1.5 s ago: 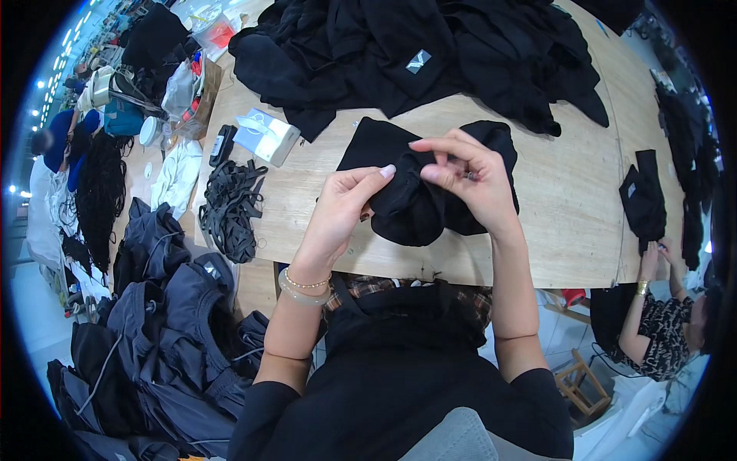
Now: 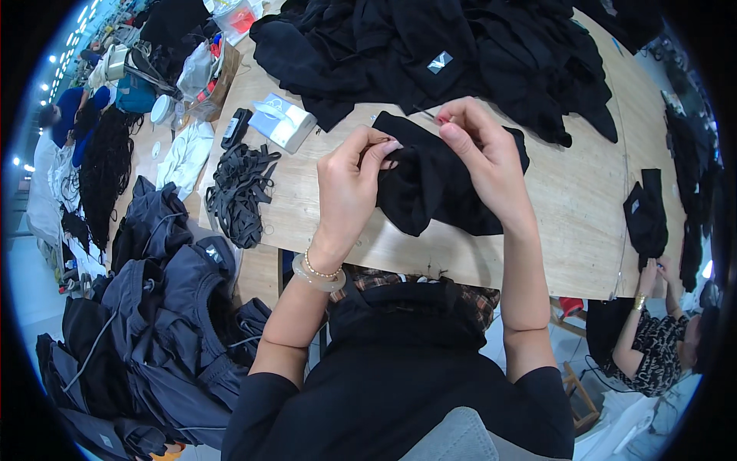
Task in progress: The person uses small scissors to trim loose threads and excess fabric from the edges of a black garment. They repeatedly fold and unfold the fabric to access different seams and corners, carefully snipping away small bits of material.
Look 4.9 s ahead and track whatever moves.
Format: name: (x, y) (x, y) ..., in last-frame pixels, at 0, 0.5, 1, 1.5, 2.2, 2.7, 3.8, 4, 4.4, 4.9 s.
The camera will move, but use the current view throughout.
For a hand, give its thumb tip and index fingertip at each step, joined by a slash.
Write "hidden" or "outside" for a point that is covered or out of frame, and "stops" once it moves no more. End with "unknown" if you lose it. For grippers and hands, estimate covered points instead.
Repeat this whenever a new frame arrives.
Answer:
black fabric garment: (438, 182) (435, 192) (437, 193) (439, 193) (439, 189) (437, 187) (440, 198) (441, 199) (441, 199) (440, 187)
red-handled thread snips: (442, 120) (443, 145) (444, 157) (443, 153) (466, 153) (452, 148) (452, 173) (453, 171) (455, 166) (470, 154)
left hand: (389, 142)/(392, 144) (401, 143)/(404, 146) (405, 152)/(412, 156) (411, 154)/(416, 159) (409, 166)/(413, 143) (405, 152)/(409, 153) (419, 155)/(421, 161) (418, 152)/(421, 157) (415, 146)/(419, 154) (413, 144)/(416, 153)
right hand: (429, 137)/(441, 127) (431, 157)/(444, 144) (431, 169)/(441, 160) (429, 164)/(441, 158) (439, 158)/(439, 160) (445, 150)/(447, 161) (434, 175)/(447, 180) (435, 178)/(447, 176) (440, 182)/(457, 164) (451, 168)/(462, 154)

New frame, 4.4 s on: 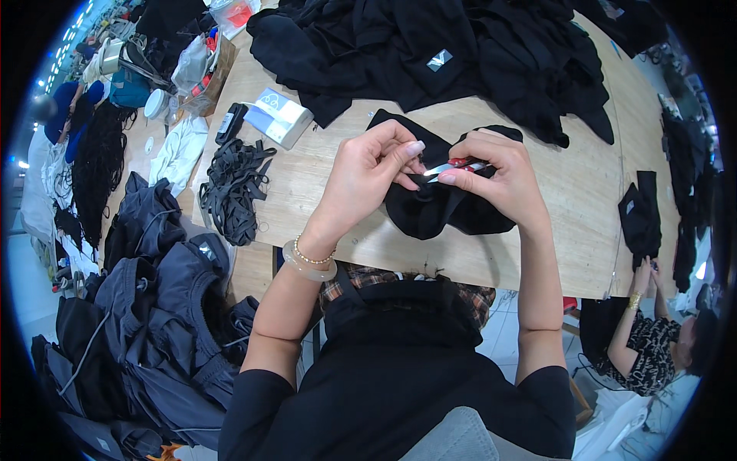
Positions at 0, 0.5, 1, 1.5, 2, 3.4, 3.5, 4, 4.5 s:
black fabric garment: (444, 198) (444, 186) (434, 173) (453, 175) (458, 173) (652, 111) (643, 125) (629, 145) (629, 145)
black fabric garment: hidden hidden hidden hidden hidden hidden hidden (548, 102) (557, 225)
red-handled thread snips: (456, 165) (472, 153) (480, 182) (541, 163) (546, 148) hidden (675, 93) (545, 107) (680, 96)
left hand: (417, 144)/(420, 152) (414, 142)/(417, 151) (386, 192)/(369, 142) (426, 225)/(430, 203) (386, 169)/(378, 137) (393, 224)/(401, 218) (391, 221)/(400, 216) (414, 221)/(414, 220) (602, 83)/(594, 76)
right hand: (442, 181)/(458, 163) (453, 167)/(463, 153) (459, 190)/(452, 179) (521, 167)/(518, 153) (528, 149)/(523, 135) (688, 95)/(686, 92) (663, 102)/(661, 99) (528, 103)/(537, 106) (641, 105)/(630, 95)

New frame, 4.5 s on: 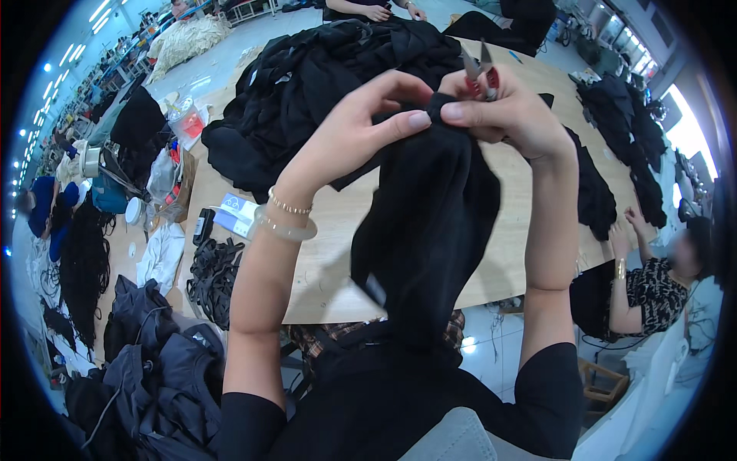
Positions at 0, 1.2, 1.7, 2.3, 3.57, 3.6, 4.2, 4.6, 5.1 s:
black fabric garment: (426, 225) (387, 244) (374, 246) (376, 247) (378, 251) (378, 251) (377, 249) (376, 246) (373, 148)
red-handled thread snips: (483, 81) (379, 138) (398, 215) (394, 212) (392, 215) (392, 215) (393, 210) (399, 202) (384, 216)
left hand: (418, 118)/(423, 113) (368, 221)/(371, 208) (356, 226)/(359, 214) (363, 229)/(367, 217) (365, 239)/(370, 228) (364, 237)/(371, 227) (362, 229)/(368, 222) (357, 219)/(363, 213) (333, 134)/(365, 116)
right hand: (444, 115)/(446, 111) (371, 149)/(376, 145) (388, 222)/(400, 210) (385, 219)/(397, 205) (386, 228)/(392, 210) (386, 226)/(391, 210) (386, 222)/(394, 205) (394, 206)/(404, 197) (359, 209)/(369, 196)

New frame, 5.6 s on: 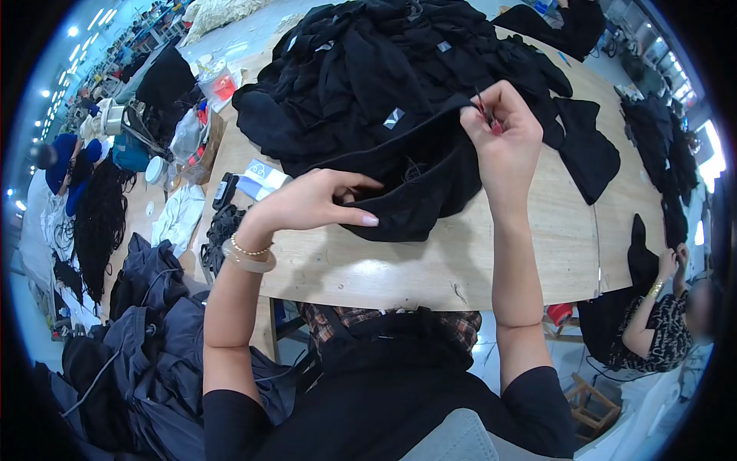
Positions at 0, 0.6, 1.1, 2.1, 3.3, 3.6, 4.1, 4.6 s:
black fabric garment: (420, 184) (406, 202) (395, 204) (396, 209) (399, 215) (393, 216) (389, 231) (389, 231)
red-handled thread snips: (492, 121) (402, 121) (440, 210) (450, 193) (474, 164) (435, 171) (413, 204) (405, 204)
left hand: (371, 225)/(373, 187) (414, 232)/(414, 220) (392, 220)/(395, 210) (401, 226)/(400, 193) (390, 242)/(393, 212) (385, 230)/(387, 215) (389, 228)/(391, 213) (382, 217)/(368, 194)
right hand: (464, 108)/(477, 113) (396, 129)/(408, 129) (427, 219)/(437, 203) (431, 210)/(442, 191) (448, 161)/(445, 166) (425, 180)/(433, 167) (406, 215)/(410, 191) (392, 216)/(394, 197)

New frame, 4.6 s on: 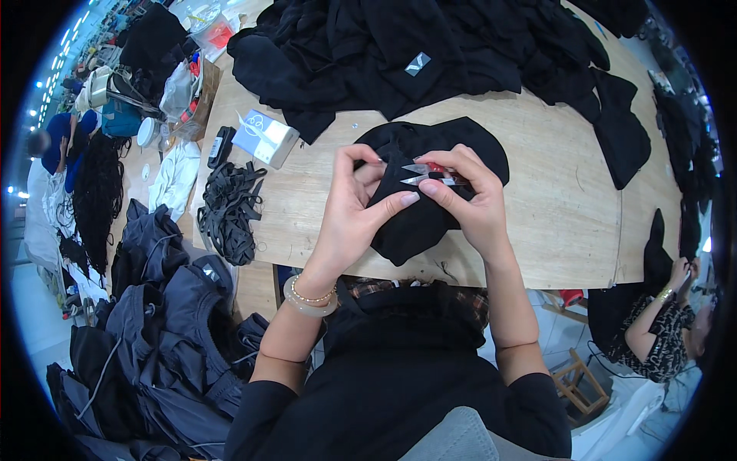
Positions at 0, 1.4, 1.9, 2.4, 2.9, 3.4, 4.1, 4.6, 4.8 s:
black fabric garment: (417, 207) (404, 206) (405, 206) (405, 205) (403, 205) (411, 195) (386, 223) (400, 240) (397, 239)
red-handled thread snips: (438, 175) (420, 176) (414, 173) (412, 175) (408, 169) (476, 103) (410, 155) (434, 158) (451, 160)
left hand: (409, 190)/(393, 159) (377, 170)/(379, 170) (377, 170)/(379, 171) (376, 171)/(377, 172) (365, 167)/(368, 165) (375, 217)/(360, 207) (350, 251)/(336, 194) (405, 213)/(402, 197) (410, 207)/(411, 202)
right hand: (421, 189)/(424, 164) (410, 186)/(423, 171) (405, 183)/(418, 169) (401, 184)/(412, 169) (376, 184)/(376, 168) (446, 100)/(438, 107) (390, 182)/(407, 188) (414, 166)/(415, 176) (433, 160)/(430, 160)

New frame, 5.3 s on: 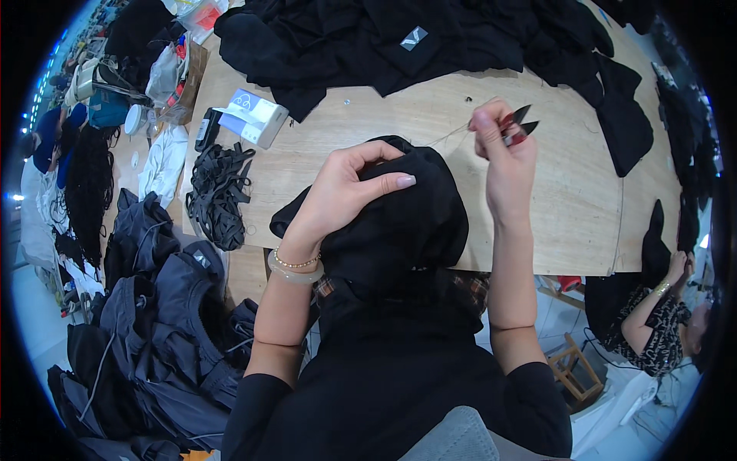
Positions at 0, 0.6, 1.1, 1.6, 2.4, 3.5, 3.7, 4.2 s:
red-handled thread snips: (514, 129) (443, 146) (537, 94) (468, 110) (431, 159) (412, 143) (417, 147) (429, 153)
left hand: (408, 182)/(409, 172) (402, 183)/(403, 169) (396, 184)/(396, 169) (395, 179)/(396, 163) (390, 174)/(393, 155) (377, 161)/(378, 146) (378, 169)/(385, 161) (363, 147)/(354, 144)
right hand: (478, 112)/(472, 125) (424, 140)/(426, 135) (515, 84)/(516, 78) (443, 120)/(445, 117) (421, 168)/(432, 145) (400, 151)/(414, 133) (409, 155)/(423, 145) (418, 167)/(432, 152)

